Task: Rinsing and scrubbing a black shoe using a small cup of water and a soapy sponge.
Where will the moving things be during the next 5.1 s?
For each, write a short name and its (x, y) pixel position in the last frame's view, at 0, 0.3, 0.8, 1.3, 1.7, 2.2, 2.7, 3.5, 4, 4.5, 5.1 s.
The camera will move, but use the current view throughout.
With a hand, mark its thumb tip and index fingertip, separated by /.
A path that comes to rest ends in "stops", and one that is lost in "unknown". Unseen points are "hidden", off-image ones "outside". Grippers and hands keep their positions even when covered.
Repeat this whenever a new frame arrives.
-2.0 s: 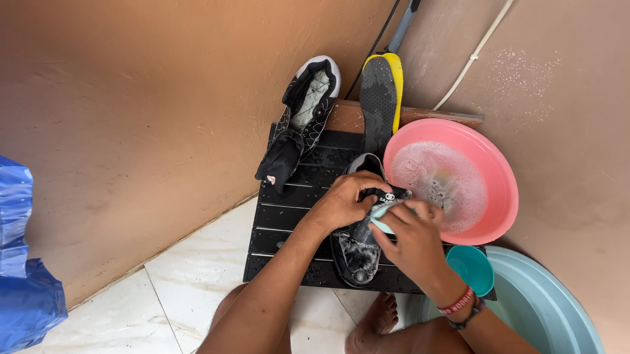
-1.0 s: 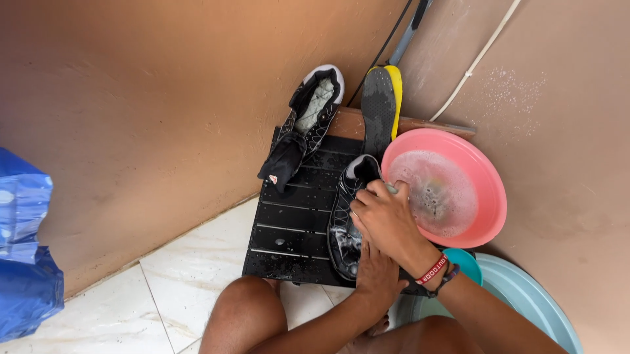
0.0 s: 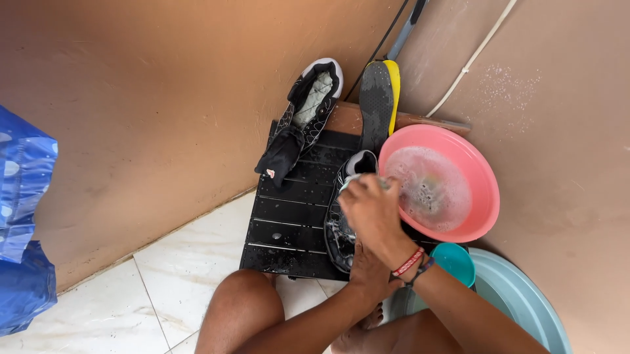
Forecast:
black sneaker with white trim: (343, 216) (350, 212) (360, 213) (350, 225) (350, 230) (357, 217) (354, 198) (353, 199) (366, 203) (351, 220) (355, 212)
mint green scrub brush: (362, 182) (422, 172) (418, 198) (364, 206) (359, 208) (377, 191) (361, 213) (361, 220) (413, 203) (384, 220) (351, 262)
left hand: (401, 283)/(388, 240) (409, 271)/(395, 236) (347, 191)/(345, 213) (346, 178)/(352, 187) (349, 181)/(362, 179) (332, 178)/(359, 180) (341, 189)/(354, 176) (337, 181)/(347, 171) (378, 222)/(394, 208) (348, 263)/(320, 263) (321, 249)/(335, 239)
right hand: (344, 202)/(346, 198) (407, 167)/(413, 165) (417, 185)/(418, 187) (358, 210)/(360, 213) (346, 214)/(350, 212) (370, 188)/(372, 192) (348, 213)/(355, 219) (347, 231)/(355, 236) (415, 196)/(419, 211) (380, 218)/(395, 226) (347, 272)/(358, 270)

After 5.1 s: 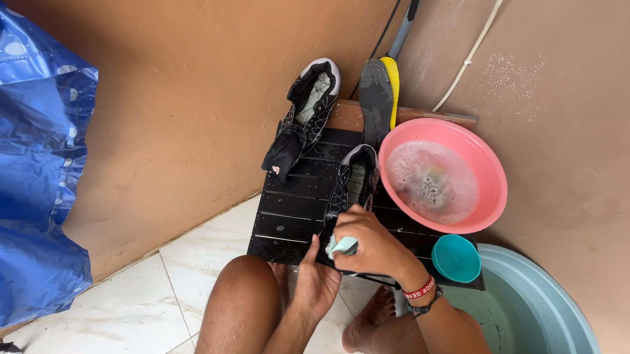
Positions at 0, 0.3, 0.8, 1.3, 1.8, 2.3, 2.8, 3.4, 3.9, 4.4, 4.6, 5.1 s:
mint green scrub brush: (342, 246) (349, 232) (346, 248) (350, 254) (352, 245) (426, 186) (418, 192) (338, 234) (334, 238) (336, 240) (338, 247) (348, 228)
left hand: (316, 235)/(331, 226) (319, 236)/(333, 231) (316, 230)/(331, 225) (313, 229)/(329, 227) (312, 229)/(326, 225) (321, 233)/(338, 234) (318, 232)/(346, 231) (323, 233)/(343, 232) (319, 235)/(343, 231) (320, 234)/(341, 236) (322, 233)/(355, 232) (325, 234)/(347, 233)
right hand: (338, 256)/(348, 254) (341, 242)/(354, 240) (340, 262)/(341, 257) (348, 271)/(353, 266) (346, 261)/(353, 256) (419, 181)/(429, 178) (408, 194)/(414, 199) (326, 245)/(337, 242) (322, 250)/(328, 247) (325, 243)/(345, 246) (325, 255)/(345, 254) (338, 239)/(353, 240)

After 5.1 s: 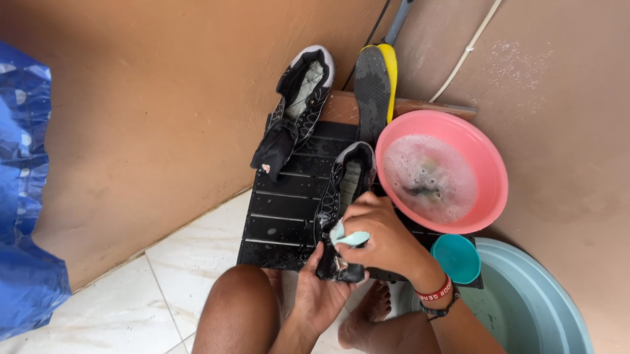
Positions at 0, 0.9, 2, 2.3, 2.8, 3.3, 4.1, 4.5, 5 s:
black sneaker with white trim: (340, 205) (343, 204) (344, 208) (343, 206) (339, 206) (349, 205) (349, 207) (358, 201) (341, 209)
mint green scrub brush: (348, 236) (342, 252) (342, 252) (338, 248) (344, 221) (395, 207) (403, 194) (403, 192) (398, 186)
left hand: (323, 240)/(346, 238) (324, 246)/(346, 243) (326, 264)/(331, 242) (332, 265)/(340, 244) (336, 268)/(333, 247) (327, 242)/(337, 229) (354, 259)/(328, 235) (382, 211)/(322, 173) (347, 184)/(340, 148)
right hand: (337, 248)/(354, 249) (332, 268)/(333, 262) (331, 267)/(345, 261) (328, 263)/(338, 260) (333, 225)/(345, 231) (385, 199)/(401, 213) (409, 174)/(412, 196) (408, 176)/(406, 193) (401, 177)/(402, 189)

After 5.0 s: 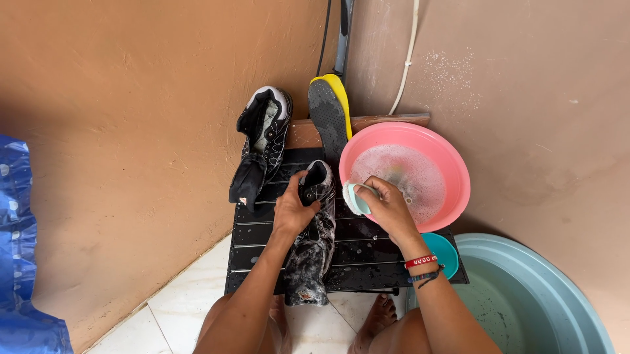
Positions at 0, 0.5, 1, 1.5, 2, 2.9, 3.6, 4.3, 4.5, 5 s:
black sneaker with white trim: (315, 228) (303, 238) (303, 237) (302, 241) (307, 237) (292, 242) (297, 235) (298, 235) (289, 236) (290, 238)
mint green scrub brush: (356, 198) (322, 202) (318, 207) (313, 221) (350, 179) (326, 204) (323, 198) (332, 210) (300, 252) (310, 234)
left hand: (316, 203)/(305, 172) (318, 218)/(319, 181) (313, 224)/(317, 197) (305, 234)/(316, 196) (323, 226)/(315, 200) (318, 231)/(316, 197) (303, 210)/(299, 208) (306, 205)/(305, 202) stops
right hand: (357, 189)/(361, 200) (314, 204)/(324, 205) (312, 215)/(316, 213) (303, 227)/(310, 227) (339, 179)/(340, 181) (317, 209)/(322, 210) (315, 201)/(323, 202) (325, 216)/(331, 216) (291, 266)/(302, 262) (301, 249)/(309, 244)

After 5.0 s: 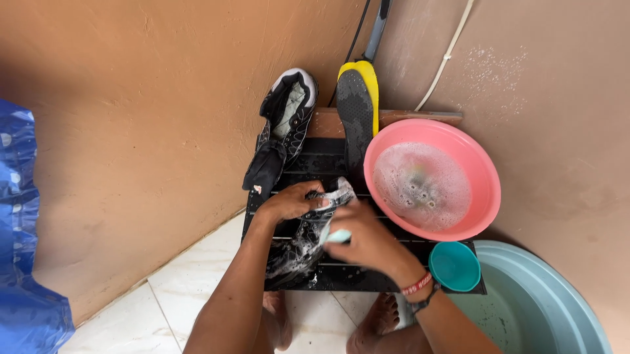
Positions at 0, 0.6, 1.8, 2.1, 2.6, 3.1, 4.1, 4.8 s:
black sneaker with white trim: (308, 234) (312, 229) (308, 230) (308, 227) (308, 233) (320, 231) (327, 240) (327, 239)
mint green scrub brush: (335, 235) (286, 287) (307, 263) (314, 256) (327, 242) (382, 201) (400, 195) (373, 216)
left hand: (327, 199)/(325, 194) (326, 200)/(322, 197) (323, 198)/(324, 195) (322, 196)/(322, 191) (323, 196)/(322, 187) (332, 202)/(334, 196) (349, 220)/(355, 212) (347, 209)/(351, 201)
right hand: (324, 250)/(332, 245) (277, 294)/(284, 287) (297, 274)/(303, 274) (308, 270)/(312, 268) (315, 255)/(320, 253) (369, 203)/(374, 207) (385, 195)/(390, 197) (361, 223)/(365, 219)

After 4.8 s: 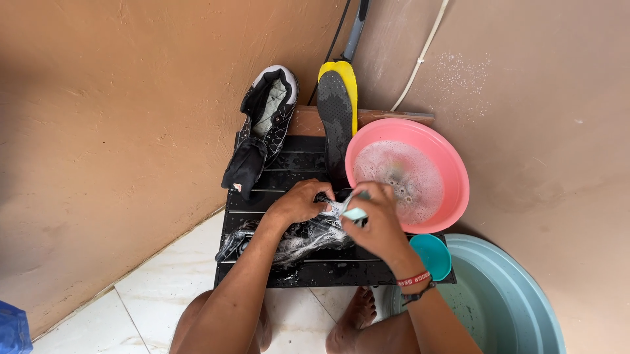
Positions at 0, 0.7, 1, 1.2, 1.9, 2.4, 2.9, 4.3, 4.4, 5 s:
black sneaker with white trim: (309, 235) (306, 235) (313, 231) (313, 232) (312, 231) (315, 231) (318, 230) (301, 220) (301, 223) (295, 222)
mint green scrub brush: (354, 211) (332, 216) (356, 191) (359, 194) (359, 192) (359, 206) (364, 187) (322, 232) (330, 219) (311, 231)
left hand: (329, 206)/(333, 198) (327, 202)/(334, 194) (328, 203)/(332, 196) (329, 205)/(333, 195) (326, 202)/(332, 192) (327, 203)/(333, 195) (326, 202)/(332, 193) (320, 188)/(322, 181) (317, 186)/(321, 180) (304, 187)/(303, 187)
right hand: (343, 219)/(346, 215) (321, 224)/(327, 218) (343, 198)/(350, 198) (350, 199)/(356, 197) (352, 198)/(362, 194) (348, 218)/(354, 216) (351, 193)/(359, 191) (316, 248)/(324, 242) (322, 228)/(330, 224) (300, 240)/(309, 238)

